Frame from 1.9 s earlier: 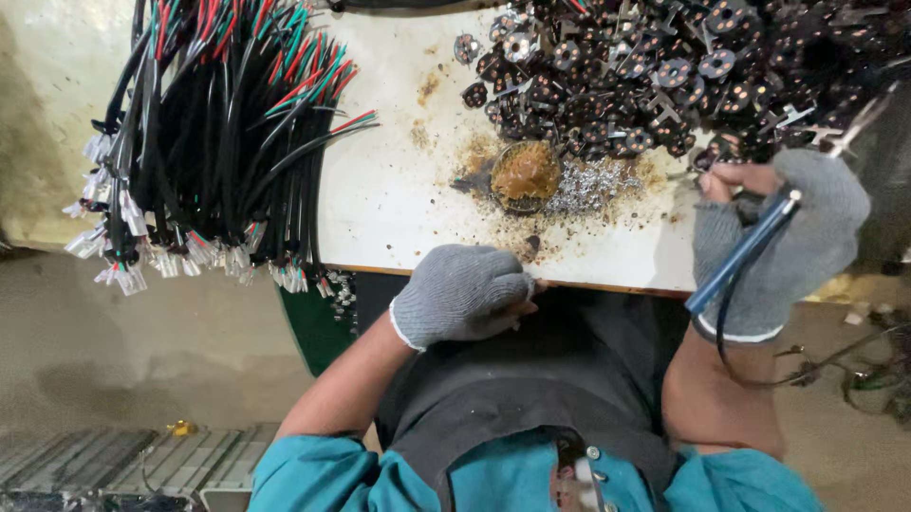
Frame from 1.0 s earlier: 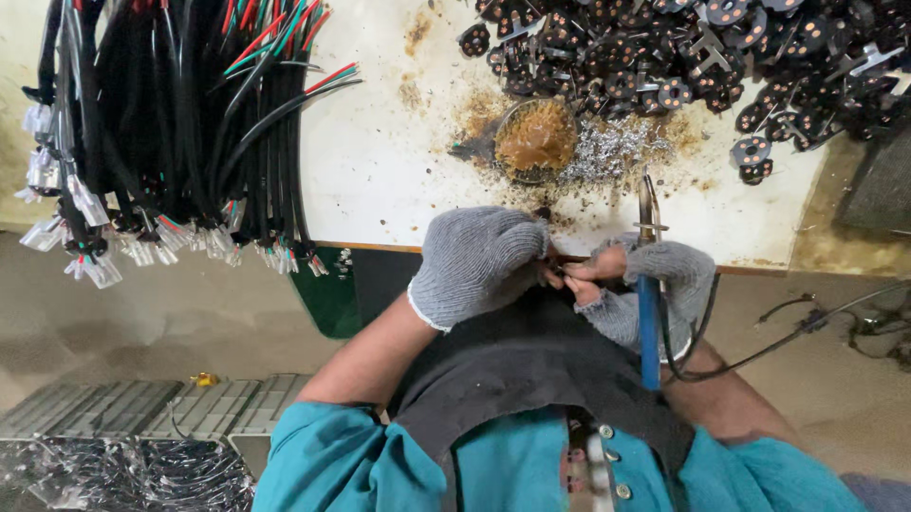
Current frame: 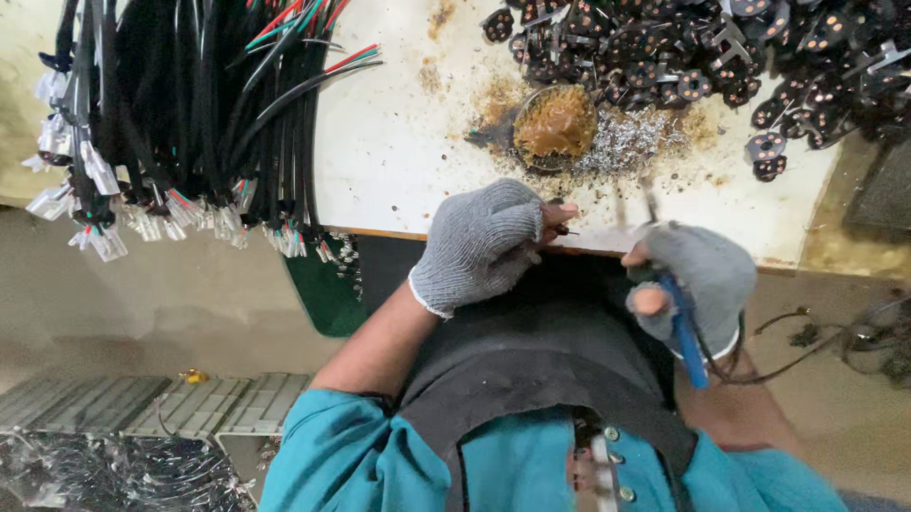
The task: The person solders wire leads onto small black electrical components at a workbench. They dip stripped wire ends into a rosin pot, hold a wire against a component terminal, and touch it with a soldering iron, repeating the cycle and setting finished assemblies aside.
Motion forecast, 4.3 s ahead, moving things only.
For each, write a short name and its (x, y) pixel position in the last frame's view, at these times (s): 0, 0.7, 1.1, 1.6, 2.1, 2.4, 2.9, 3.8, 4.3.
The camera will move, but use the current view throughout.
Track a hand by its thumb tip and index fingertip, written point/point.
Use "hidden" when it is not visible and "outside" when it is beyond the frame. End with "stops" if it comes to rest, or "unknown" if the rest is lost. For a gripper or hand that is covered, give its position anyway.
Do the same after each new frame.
blue-handled soldering iron: (672, 289) (629, 280) (624, 284) (613, 284) (613, 282) (619, 297) (669, 299) (665, 245) (683, 207)
small round black component: (561, 225) (579, 207) (574, 201) (566, 207) (564, 203) (570, 215) (575, 224) (516, 223) (568, 199)
left hand: (532, 243)/(569, 216) (568, 214)/(576, 197) (558, 197)/(569, 187) (560, 211)/(567, 192) (558, 198)/(563, 183) (571, 222)/(577, 208) (553, 247)/(571, 225) (517, 212)/(515, 213) (561, 227)/(575, 189)
right hand: (611, 277)/(636, 256) (594, 269)/(589, 279) (592, 283)/(598, 281) (577, 279)/(632, 283) (592, 271)/(599, 269) (588, 285)/(634, 294) (632, 281)/(640, 268) (616, 236)/(624, 220) (618, 189)/(621, 191)

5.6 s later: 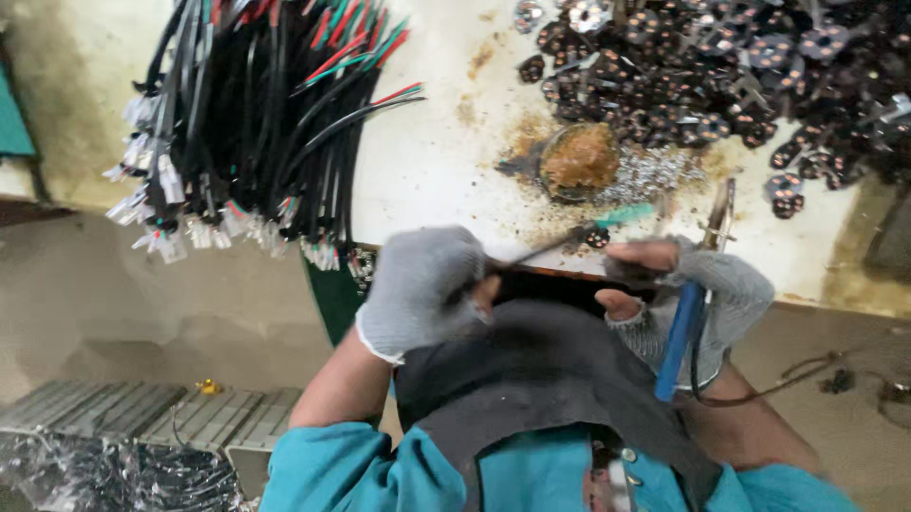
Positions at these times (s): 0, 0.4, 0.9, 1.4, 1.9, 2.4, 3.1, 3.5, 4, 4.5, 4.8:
blue-handled soldering iron: (693, 289) (674, 315) (732, 323) (701, 328) (671, 358) (699, 336) (699, 289) (702, 285) (681, 299) (681, 231) (670, 231)
black cable with coloured leads: (527, 257) (569, 300) (570, 287) (563, 286) (557, 279) (564, 280) (568, 275) (571, 271) (555, 285) (515, 173) (521, 176)
left hand: (490, 288)/(472, 281) (563, 341)/(560, 302) (587, 297)/(592, 281) (584, 299)/(578, 287) (592, 297)/(614, 256) (595, 288)/(596, 289) (594, 284)/(588, 277) (595, 280)/(590, 275) (592, 286)/(578, 278) (553, 161)/(538, 156) (557, 161)/(542, 154)
right hand: (599, 284)/(625, 258) (602, 304)/(622, 301) (634, 294)/(659, 291) (620, 307)/(634, 293) (601, 304)/(617, 330) (623, 293)/(634, 302) (614, 284)/(677, 259) (621, 285)/(688, 261) (591, 295)/(600, 288) (613, 216)/(642, 217) (606, 222)/(633, 226)

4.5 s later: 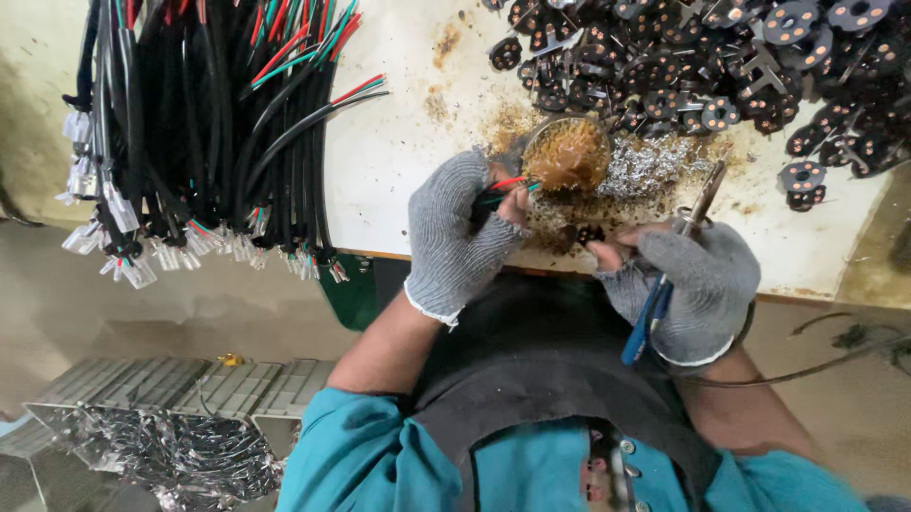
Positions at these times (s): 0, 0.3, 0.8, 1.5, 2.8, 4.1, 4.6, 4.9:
blue-handled soldering iron: (672, 265) (660, 263) (684, 313) (652, 333) (642, 325) (638, 329) (651, 330) (654, 323)
black cable with coloured leads: (481, 208) (488, 211) (525, 272) (533, 259) (526, 251) stops
left hand: (524, 192)/(506, 188) (528, 192)/(511, 186) (562, 276)/(546, 260) (565, 254)/(554, 245) (568, 254)/(557, 233) stops
right hand: (597, 243)/(627, 249) (590, 249)/(618, 257) (623, 328)/(646, 283) (608, 326)/(617, 298) (602, 318)/(616, 296) (605, 315)/(603, 294) (614, 317)/(621, 300) (615, 312)/(624, 290)

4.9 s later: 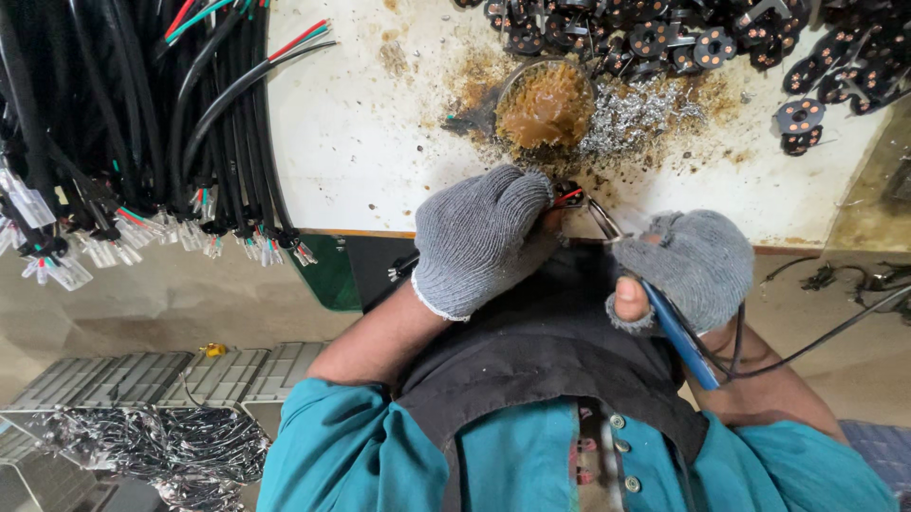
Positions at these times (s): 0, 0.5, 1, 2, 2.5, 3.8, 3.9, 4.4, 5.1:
blue-handled soldering iron: (651, 292) (664, 295) (674, 219) (687, 246) (684, 267) (721, 229) (723, 234) (710, 260) (626, 268)
small round black component: (567, 192) (567, 192) (570, 200) (582, 214) (570, 212) (454, 59) (453, 61) (492, 188) (561, 268)
black cable with coloured leads: (512, 220) (511, 223) (514, 226) (533, 253) (529, 270) (430, 138) (427, 144) (448, 258) (513, 287)
left hand: (558, 219)/(543, 199) (558, 220)/(536, 209) (556, 218)/(541, 202) (563, 264)/(561, 239) (555, 285)/(546, 265) (489, 127)/(463, 125) (494, 134)/(466, 134) (498, 269)/(476, 262) (540, 331)/(524, 294)
right hand: (609, 282)/(617, 258) (627, 268)/(635, 253) (604, 221)/(659, 174) (595, 252)/(678, 217) (598, 281)/(675, 245) (626, 209)/(660, 200) (633, 215)/(701, 202) (606, 242)/(656, 229) (585, 260)/(592, 255)

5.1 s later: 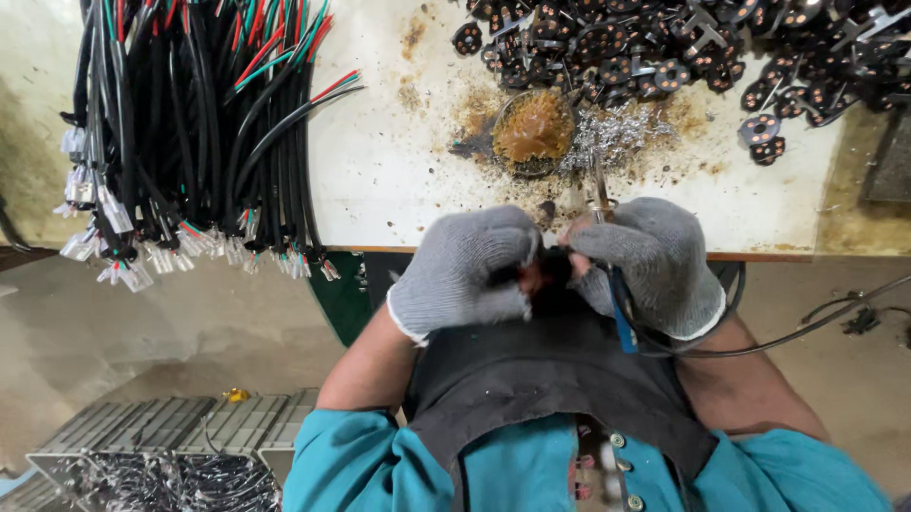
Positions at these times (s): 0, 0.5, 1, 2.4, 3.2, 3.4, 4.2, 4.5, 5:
blue-handled soldering iron: (612, 256) (615, 226) (615, 225) (604, 288) (608, 292) (607, 294) (626, 296) (622, 296) (639, 249)
small round black component: (555, 263) (547, 200) (550, 199) (537, 188) stops
black cable with coloured leads: (508, 273) (515, 232) (516, 235) (494, 218) (497, 216) (499, 220) stops
left hand: (532, 309)/(516, 273) (525, 239)/(524, 209) (538, 225)/(529, 210) (534, 212)/(519, 208) (536, 217)/(522, 208) (535, 215)/(526, 198) (536, 209)/(523, 208) stops
right hand: (575, 251)/(580, 246) (564, 221)/(573, 206) (568, 220)/(569, 216) (584, 284)/(593, 278) (592, 287)/(580, 271) (587, 289)/(576, 268) (592, 282)/(588, 268) (585, 286)/(587, 268) (577, 254)/(598, 235)

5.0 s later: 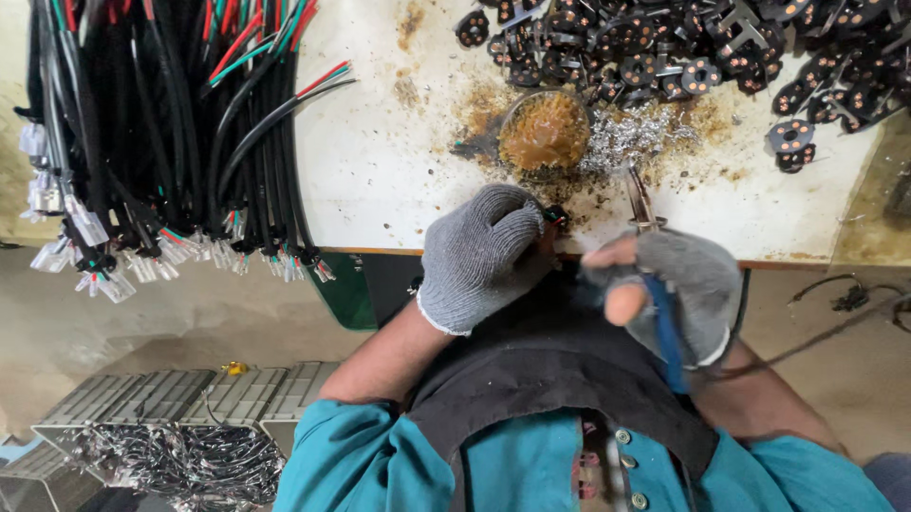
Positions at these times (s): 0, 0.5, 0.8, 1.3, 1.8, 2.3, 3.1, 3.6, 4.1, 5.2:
blue-handled soldering iron: (656, 282) (626, 245) (649, 255) (629, 251) (721, 313) (876, 244) (660, 289) (661, 291) (637, 291) (697, 298)
black cable with coloured leads: (510, 247) (506, 243) (504, 249) (491, 261) (447, 116) outside outside outside hidden hidden
small round black component: (794, 156) (794, 156) (794, 156) (794, 156) (794, 156) (780, 169) (567, 259) (562, 260) hidden (590, 247)
left hand: (547, 233)/(534, 235) (545, 248)/(535, 237) (548, 250)/(529, 239) (502, 270)/(496, 232) (689, 163)/(747, 107) (574, 319)/(580, 300) (573, 295)/(590, 273) (569, 294)/(583, 270) (568, 252)/(565, 234) (590, 276)/(589, 263)
right hand: (590, 283)/(612, 263) (571, 228)/(569, 207) (579, 233)/(587, 230) (578, 235)/(579, 229) (643, 272)/(669, 265) (823, 204)/(842, 204) (592, 284)/(629, 266) (596, 285)/(607, 272) (608, 295)/(615, 259) (627, 291)/(662, 284)

